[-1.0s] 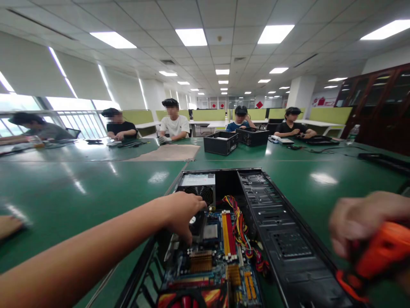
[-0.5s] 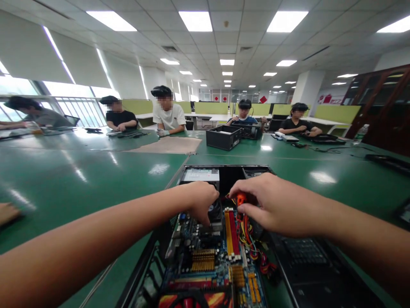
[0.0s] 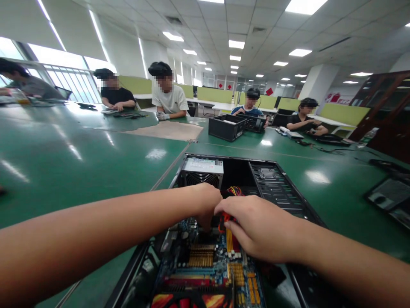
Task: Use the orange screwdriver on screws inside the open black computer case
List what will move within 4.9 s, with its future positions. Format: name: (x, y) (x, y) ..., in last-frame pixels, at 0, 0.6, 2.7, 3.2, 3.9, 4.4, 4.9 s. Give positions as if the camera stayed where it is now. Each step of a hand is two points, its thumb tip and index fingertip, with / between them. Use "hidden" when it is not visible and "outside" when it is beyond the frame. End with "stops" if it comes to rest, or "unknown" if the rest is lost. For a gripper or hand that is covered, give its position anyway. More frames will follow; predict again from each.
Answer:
orange screwdriver: (225, 219) (213, 229) hidden (230, 223) (230, 225) stops
right hand: (230, 225)/(217, 222) (219, 235)/(206, 231) unknown

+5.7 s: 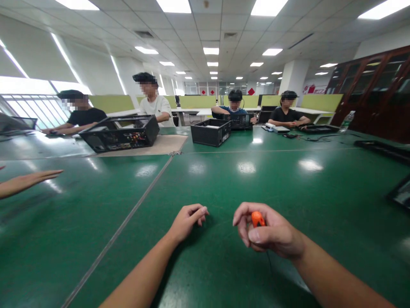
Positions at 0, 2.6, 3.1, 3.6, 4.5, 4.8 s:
orange screwdriver: (258, 222) hidden hidden (328, 216) (267, 202) (267, 206)
open black computer case with blue fan: (240, 121) (269, 140) (278, 156) hidden (259, 260) (262, 268)
left hand: (207, 208)/(208, 216) (260, 142)/(252, 133) (259, 174)/(247, 157) outside (233, 187)/(223, 207) (234, 186)/(223, 206)

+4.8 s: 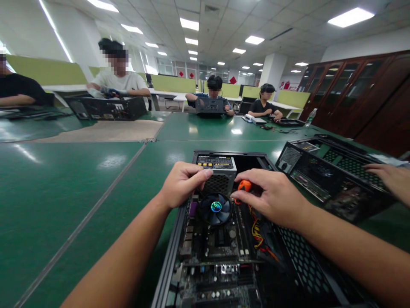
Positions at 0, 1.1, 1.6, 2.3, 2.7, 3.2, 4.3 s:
orange screwdriver: (243, 188) (214, 203) (331, 152) (256, 179) (260, 188) (286, 189) (253, 188)
open black computer case with blue fan: (237, 235) (224, 245) (192, 231) outside stops
open black computer case: (210, 105) (210, 105) (210, 105) (210, 105) (210, 105) (210, 105) (253, 141)
green RAM stick: hidden hidden hidden (243, 186) (245, 186) (308, 174) (156, 160)
left hand: (213, 171)/(202, 192) (205, 173)/(198, 193) (139, 192)/(128, 210) (137, 180)/(136, 177) (229, 228)/(232, 219) (226, 230)/(228, 224) (244, 151)/(234, 142)
right hand: (235, 195)/(234, 183) (215, 211)/(205, 198) (387, 129)/(381, 109) (250, 185)/(246, 184) (254, 190)/(257, 193) (297, 164)/(290, 164) (244, 189)/(240, 183)

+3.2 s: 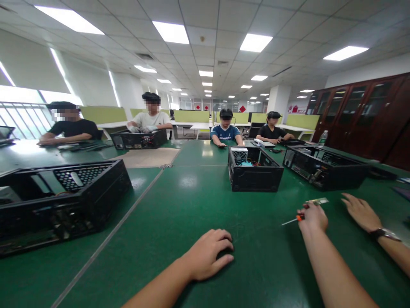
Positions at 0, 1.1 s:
orange screwdriver: (299, 217) (263, 215)
green RAM stick: (317, 202) (173, 184)
left hand: (232, 260)/(235, 253) (252, 176)/(242, 167)
right hand: (307, 190)/(301, 190) (254, 215)/(250, 209)

